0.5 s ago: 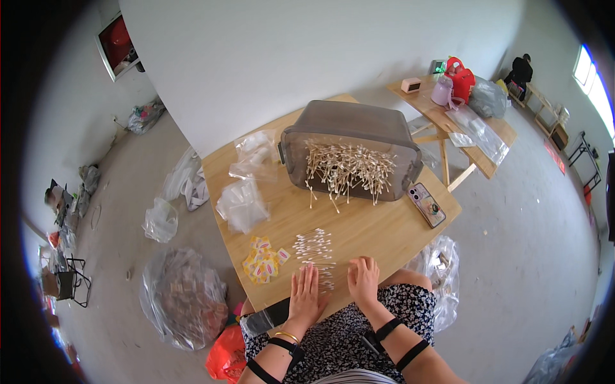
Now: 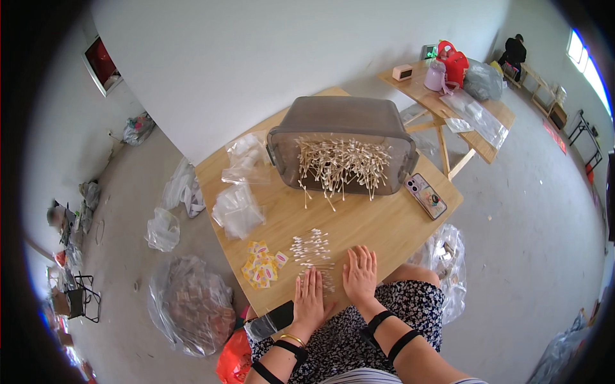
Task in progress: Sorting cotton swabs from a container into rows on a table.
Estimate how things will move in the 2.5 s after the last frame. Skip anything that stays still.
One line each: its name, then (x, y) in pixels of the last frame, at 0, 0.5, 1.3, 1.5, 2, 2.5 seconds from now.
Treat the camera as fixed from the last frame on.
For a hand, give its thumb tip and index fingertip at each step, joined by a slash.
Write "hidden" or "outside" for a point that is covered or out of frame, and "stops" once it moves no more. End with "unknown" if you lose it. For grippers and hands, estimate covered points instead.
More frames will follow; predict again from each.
left hand: (336, 301)/(317, 273) (336, 289)/(315, 262) (311, 259)/(288, 239) (300, 266)/(279, 246) (292, 244)/(278, 230) (302, 241)/(290, 226)
right hand: (347, 265)/(352, 250) (346, 264)/(351, 248) (349, 265)/(353, 250) (350, 264)/(353, 250) (331, 238)/(332, 225) (310, 239)/(308, 223)

